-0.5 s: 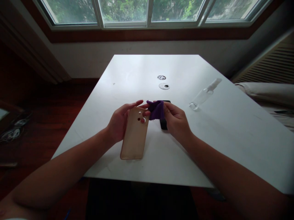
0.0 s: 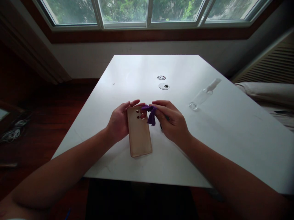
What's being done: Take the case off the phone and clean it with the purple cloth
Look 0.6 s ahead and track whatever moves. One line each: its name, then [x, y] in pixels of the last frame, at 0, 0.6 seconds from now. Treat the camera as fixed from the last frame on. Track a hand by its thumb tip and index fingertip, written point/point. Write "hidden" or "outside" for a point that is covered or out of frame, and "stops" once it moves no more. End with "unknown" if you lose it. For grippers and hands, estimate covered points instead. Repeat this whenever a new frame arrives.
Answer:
translucent tan phone case: [139, 131] [141, 125]
left hand: [134, 102]/[140, 101] [131, 100]/[133, 96]
right hand: [156, 112]/[149, 106] [149, 122]/[148, 115]

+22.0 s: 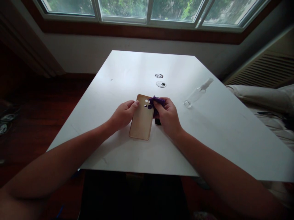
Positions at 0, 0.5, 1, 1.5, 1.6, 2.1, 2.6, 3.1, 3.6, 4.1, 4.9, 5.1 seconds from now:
translucent tan phone case: [142, 118] [141, 114] [144, 114] [142, 115] [143, 116] [151, 112] [144, 98] [147, 102] [146, 101] [145, 100] [152, 100] [154, 101]
purple cloth: [157, 103] [161, 101] [155, 96] [154, 100] [155, 101] [161, 98] [151, 108] [157, 94] [155, 97] [153, 106] [165, 97] [167, 96]
left hand: [140, 102]/[140, 110] [136, 98]/[135, 108] [138, 99]/[136, 108] [140, 99]/[139, 107] [142, 102]/[141, 107] [150, 112]/[148, 112] [140, 101]/[137, 103] [141, 106]/[142, 104] [141, 106]/[142, 105] [140, 105]/[141, 104] [143, 111]/[143, 111] [143, 113]/[140, 115]
right hand: [154, 100]/[157, 101] [163, 94]/[159, 97] [156, 97]/[156, 96] [152, 101]/[154, 95] [150, 103]/[150, 99] [162, 94]/[157, 93] [146, 109]/[146, 106] [159, 102]/[158, 91] [155, 104]/[155, 91] [148, 108]/[149, 105] [160, 97]/[162, 93] [163, 96]/[165, 91]

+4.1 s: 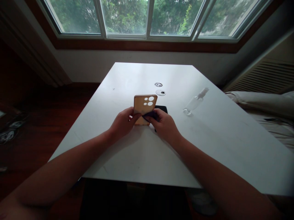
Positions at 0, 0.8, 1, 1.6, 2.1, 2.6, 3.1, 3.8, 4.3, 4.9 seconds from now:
translucent tan phone case: [144, 109] [150, 110] [151, 110] [147, 101] [138, 101] [137, 113] [138, 116] [139, 109] [149, 117] [145, 115]
purple cloth: [151, 116] [161, 107] [163, 107] [152, 112] [154, 113] [156, 112] [154, 112] [157, 108] [163, 104] [158, 106]
left hand: [140, 115]/[140, 113] [142, 120]/[143, 120] [142, 122]/[140, 124] [140, 116]/[139, 118] [139, 110]/[136, 108] [132, 105]/[118, 89] [137, 112]/[136, 113] [134, 106]/[134, 110] [145, 124]/[145, 121] [143, 121]/[141, 123]
right hand: [147, 117]/[147, 114] [157, 107]/[159, 103] [159, 106]/[162, 102] [149, 113]/[149, 109] [150, 113]/[150, 109] [154, 113]/[154, 106] [153, 113]/[153, 106] [154, 110]/[156, 104] [161, 110]/[164, 100] [155, 112]/[157, 102]

